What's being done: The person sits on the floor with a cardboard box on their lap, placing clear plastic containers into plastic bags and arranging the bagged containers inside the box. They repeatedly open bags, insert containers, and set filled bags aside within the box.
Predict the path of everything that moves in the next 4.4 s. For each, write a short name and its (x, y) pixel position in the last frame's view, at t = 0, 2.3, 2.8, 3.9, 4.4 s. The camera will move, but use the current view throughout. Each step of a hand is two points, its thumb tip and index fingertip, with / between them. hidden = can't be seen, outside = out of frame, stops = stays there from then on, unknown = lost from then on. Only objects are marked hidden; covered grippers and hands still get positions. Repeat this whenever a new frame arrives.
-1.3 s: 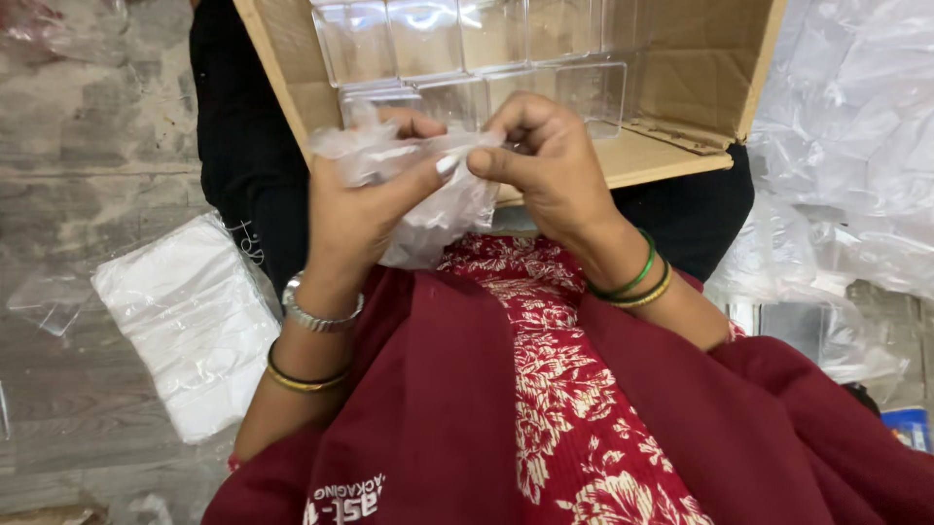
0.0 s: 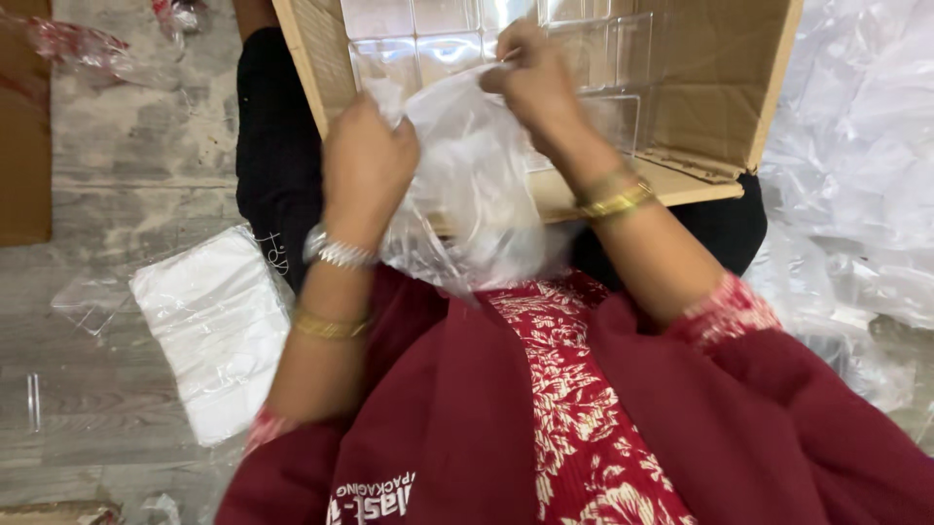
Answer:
small bunch of clear plastic bags: (452, 190) (546, 214) (468, 264) (487, 166) (510, 150)
clear plastic container: hidden hidden (538, 160) (533, 150) (574, 111)
clear plastic bag: hidden hidden hidden (501, 103) (572, 80)
left hand: (400, 123)/(380, 119) (527, 159)/(505, 55) (447, 226)/(437, 213) (489, 134)/(477, 143) (519, 98)/(507, 115)
right hand: (483, 82)/(496, 67) (757, 77)/(766, 73) (523, 253)/(520, 229) (555, 130)/(542, 118) (621, 121)/(612, 70)

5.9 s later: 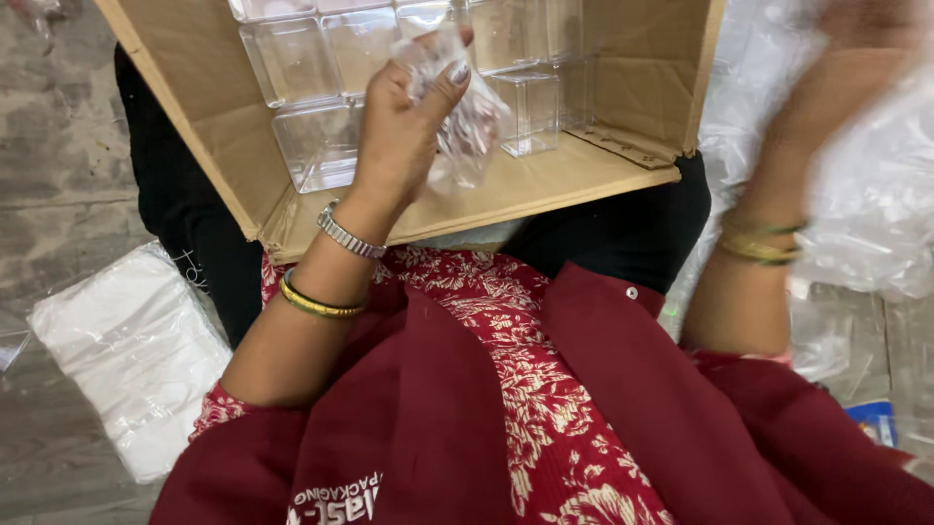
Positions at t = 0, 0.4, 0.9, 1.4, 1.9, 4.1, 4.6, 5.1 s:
small bunch of clear plastic bags: (460, 109) (487, 176) (509, 205) (392, 99) (386, 71) hidden hidden hidden
clear plastic container: (396, 129) (396, 129) (396, 129) (423, 144) (423, 102) hidden hidden hidden
left hand: (468, 78)/(467, 41) (447, 152)/(459, 148) (410, 183)/(411, 212) (400, 95)/(392, 81) (405, 90)/(391, 81) (145, 362)/(100, 360) (136, 330)/(82, 318) (156, 390)/(145, 395)

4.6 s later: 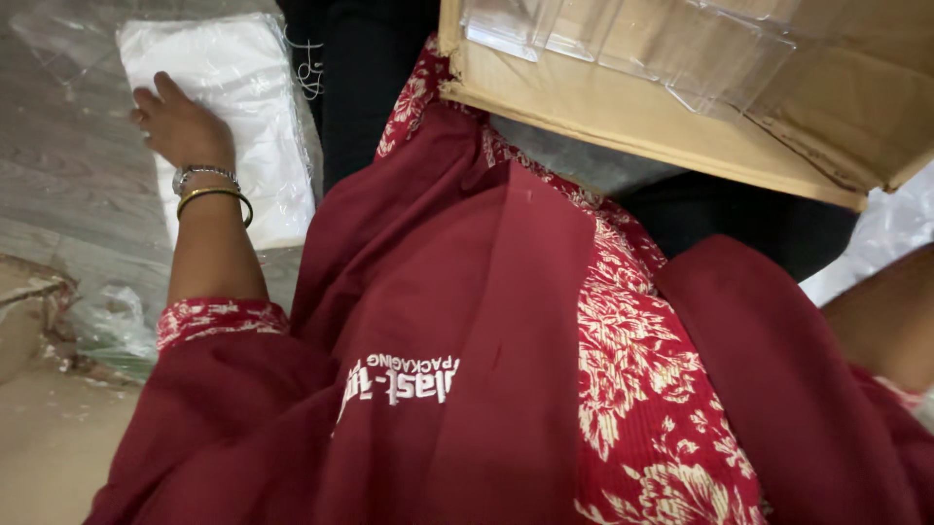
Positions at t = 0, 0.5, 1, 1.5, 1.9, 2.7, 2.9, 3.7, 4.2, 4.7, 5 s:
thick bunch of translucent plastic bags: (219, 117) (219, 117) (219, 117) (185, 109) (180, 134) (152, 104) outside (603, 80) (640, 83) (680, 86) (652, 53)
left hand: (209, 106)/(162, 66) (209, 175)/(196, 175) (144, 125)/(106, 138) (159, 161)/(153, 156) (103, 161)/(102, 161) (91, 86)/(41, 86) outside outside unknown

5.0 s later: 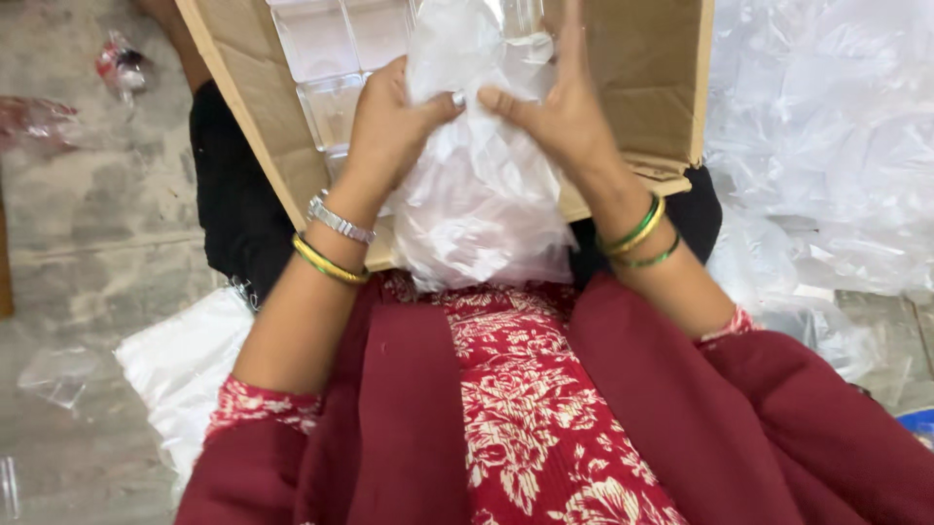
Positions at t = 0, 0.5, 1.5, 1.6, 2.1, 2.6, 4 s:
thick bunch of translucent plastic bags: (474, 168) (468, 138) (462, 213) (483, 225) (430, 184) (458, 228) (490, 68)
left hand: (460, 99)/(457, 75) (441, 82)/(443, 45) (448, 101)/(467, 110) (451, 102)/(465, 104) (420, 79)/(415, 48) (437, 73)/(421, 64) outside
right hand: (490, 100)/(544, 3) (547, 30)/(543, 9) (472, 104)/(483, 73) (486, 73)/(490, 58) (443, 231)/(430, 202) (468, 110)/(482, 89) outside

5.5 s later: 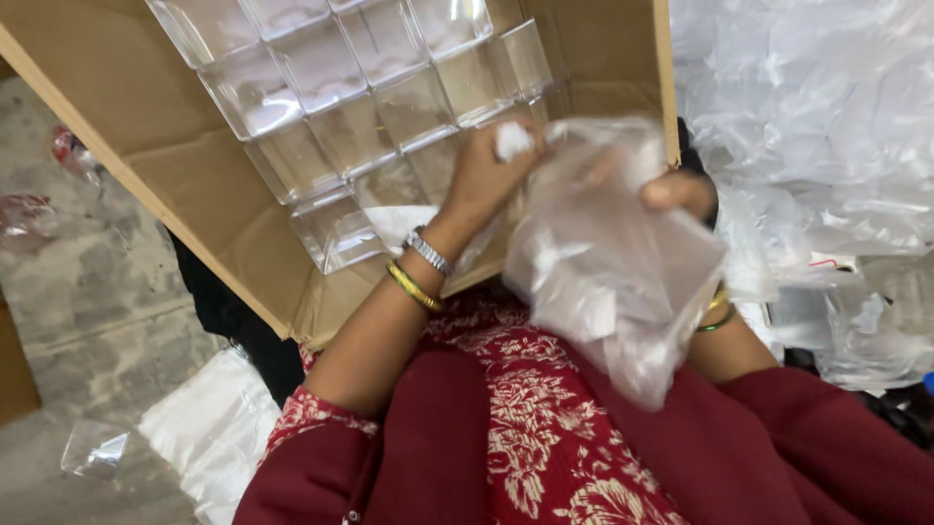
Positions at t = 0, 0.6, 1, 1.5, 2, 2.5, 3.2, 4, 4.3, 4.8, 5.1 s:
thick bunch of translucent plastic bags: (460, 219) (436, 168) (428, 166) (401, 107) (406, 80) (381, 73) (402, 181) (419, 173) (423, 169) (402, 166) (435, 106)
clear plastic container: (620, 219) outside hidden hidden hidden hidden hidden hidden hidden hidden hidden
clear plastic container: hidden hidden hidden outside outside outside (514, 148) hidden hidden hidden hidden
clear plastic bag: (613, 255) outside hidden hidden hidden hidden hidden hidden hidden hidden hidden
clear plastic bag: hidden hidden hidden (408, 37) (407, 17) outside (504, 131) hidden hidden hidden hidden
clear plastic bag: hidden hidden hidden hidden hidden hidden hidden hidden hidden (395, 98) (429, 63)
left hand: (547, 143)/(544, 142) (422, 58)/(398, 7) (424, 57)/(391, 47) outside outside outside (423, 69)/(427, 75) (430, 97)/(401, 42) (429, 82)/(399, 74) (314, 25)/(308, 29) outside/(328, 2)
right hand: (625, 193)/(600, 175) (826, 10)/outside outside outside outside outside (497, 99)/(466, 87) (782, 9)/outside outside outside outside

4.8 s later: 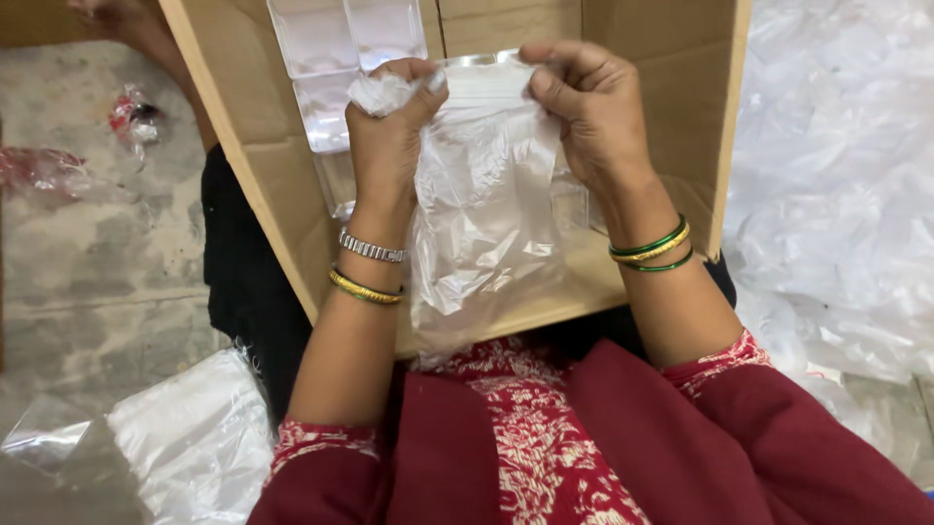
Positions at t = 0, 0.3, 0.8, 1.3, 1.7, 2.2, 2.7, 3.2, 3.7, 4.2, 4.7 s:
thick bunch of translucent plastic bags: (479, 211) (508, 165) (405, 155) (443, 157) (449, 230) (511, 227) (519, 229) (504, 222) (527, 202) (486, 191) (510, 190)
clear plastic container: (387, 29) (387, 29) (371, 36) (508, 62) (594, 206) (889, 158) hidden hidden hidden hidden hidden
clear plastic container: (532, 81) (532, 81) (532, 81) (532, 81) (532, 81) (532, 81) (532, 81) (532, 81) (532, 81) (542, 84) (627, 99)
clear plastic bag: (489, 153) (513, 129) (409, 24) (516, 88) (585, 225) (891, 157) hidden hidden hidden hidden hidden
clear plastic bag: hidden hidden hidden hidden hidden hidden hidden (540, 198) (564, 129) (561, 64) (627, 79)
left hand: (438, 79)/(430, 80) (423, 29)/(443, 60) (334, 11)/(315, 12) (438, 20)/(446, 34) (538, 139)/(535, 145) (532, 148)/(523, 104) (549, 155)/(526, 129) (496, 138)/(479, 138) (502, 89)/(515, 101) (488, 73)/(468, 57) (536, 74)/(511, 86)
right hand: (539, 71)/(542, 64) outside/(518, 22) outside (508, 44)/(485, 12) (581, 210)/(556, 174) outside (881, 115)/(874, 101) (564, 137)/(573, 117) (662, 23)/(657, 42) (563, 60)/(571, 54) (630, 81)/(626, 69)

